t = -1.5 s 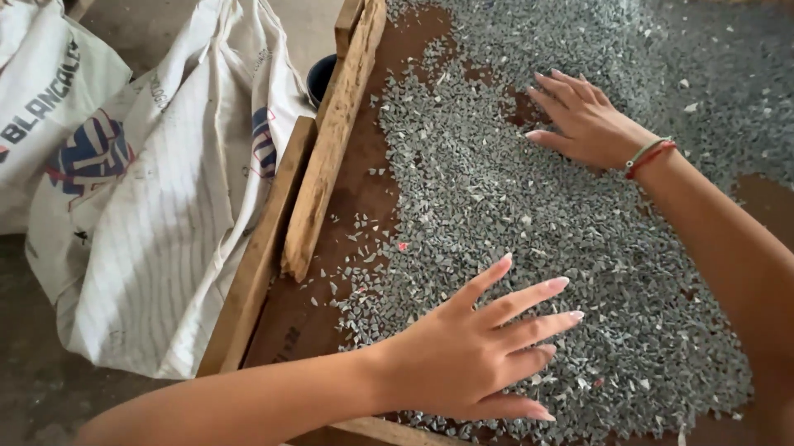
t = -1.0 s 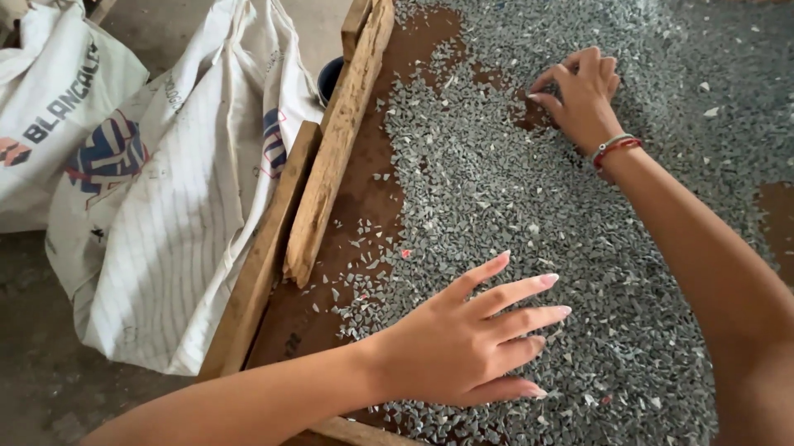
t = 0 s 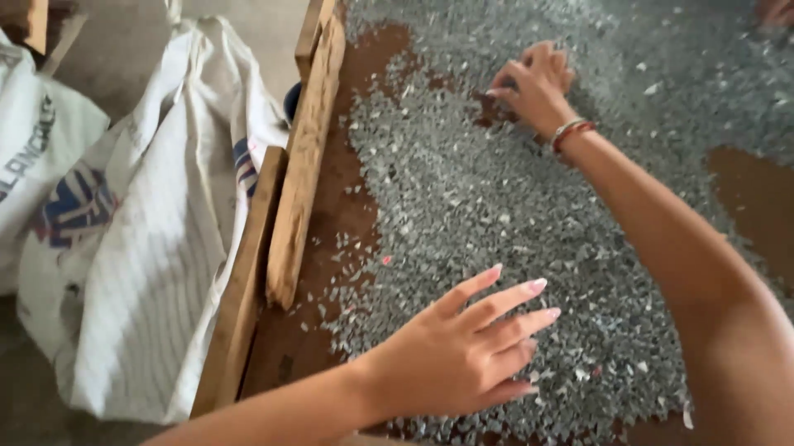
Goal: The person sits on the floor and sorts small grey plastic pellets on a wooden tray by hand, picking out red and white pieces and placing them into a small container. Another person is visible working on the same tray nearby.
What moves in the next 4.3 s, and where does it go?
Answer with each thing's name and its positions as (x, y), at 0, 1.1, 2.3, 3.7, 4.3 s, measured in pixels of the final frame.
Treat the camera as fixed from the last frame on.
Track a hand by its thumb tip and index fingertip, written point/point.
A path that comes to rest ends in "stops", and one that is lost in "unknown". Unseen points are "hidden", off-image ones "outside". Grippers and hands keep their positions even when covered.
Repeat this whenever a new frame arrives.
left hand: (536, 390)/(525, 350) (503, 324)/(521, 323) (496, 309)/(517, 314) (502, 327)/(518, 336) (460, 265)/(509, 277)
right hand: (489, 91)/(500, 85) (485, 96)/(494, 93) (492, 93)/(503, 88) (492, 94)/(502, 90) (528, 251)/(538, 262)

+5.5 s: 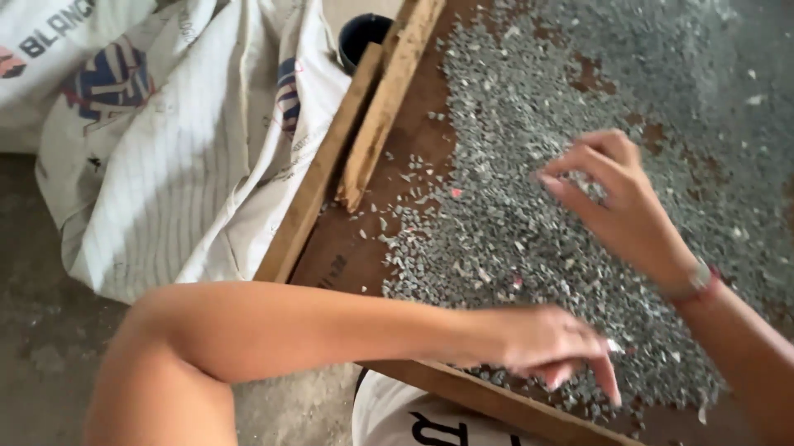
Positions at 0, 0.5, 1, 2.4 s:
pile of grey plastic pellets: (571, 204) (562, 195) (558, 191) (584, 200)
left hand: (610, 348)/(610, 398) (620, 309)/(630, 367) (617, 307)/(629, 362) (609, 334)/(613, 369)
right hand: (549, 192)/(545, 178) (461, 115)/(463, 81) (449, 128)/(449, 80) (697, 233)/(704, 241)

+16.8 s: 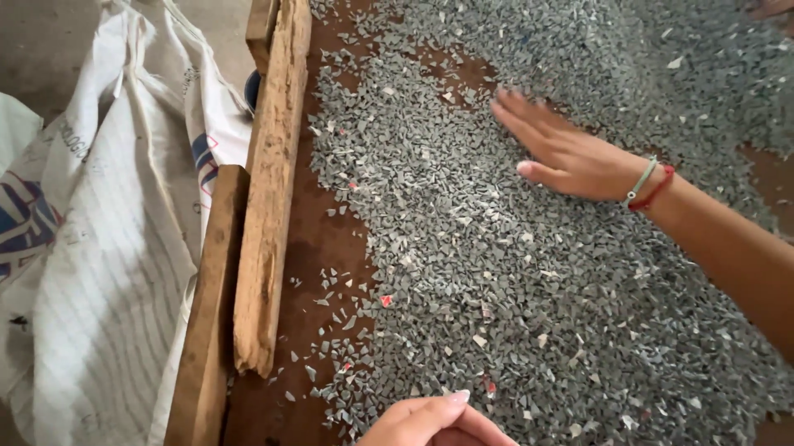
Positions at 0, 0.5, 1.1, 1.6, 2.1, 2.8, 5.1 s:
right hand: (519, 171)/(494, 109) (495, 160)/(477, 97) (540, 198)/(525, 119) outside/(583, 419) (689, 374)/(664, 371) outside outside

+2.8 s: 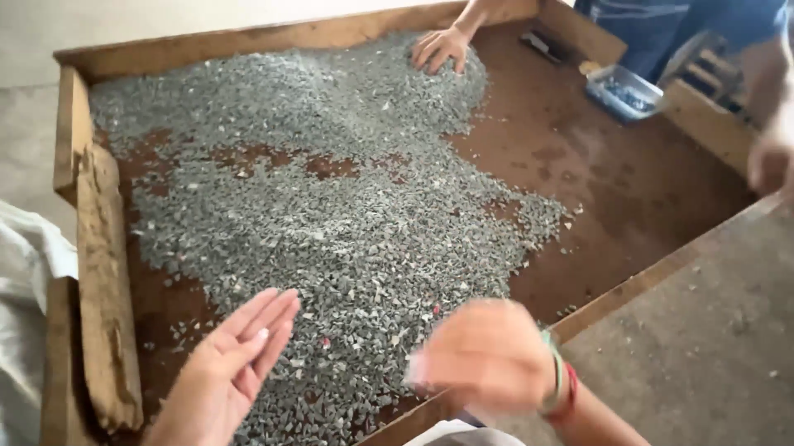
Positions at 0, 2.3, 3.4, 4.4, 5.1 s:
pile of grey plastic pellets: (335, 223) (335, 223) (358, 232) (349, 236) (356, 231)
left hand: (266, 339)/(279, 294) (411, 221)/(412, 199) (426, 174)/(415, 145) (419, 143)/(400, 117) (434, 163)/(421, 137)
right hand: (439, 379)/(407, 364) (568, 319)/(552, 305) (446, 316)/(470, 294) (447, 323)/(470, 300) (451, 315)/(467, 295)

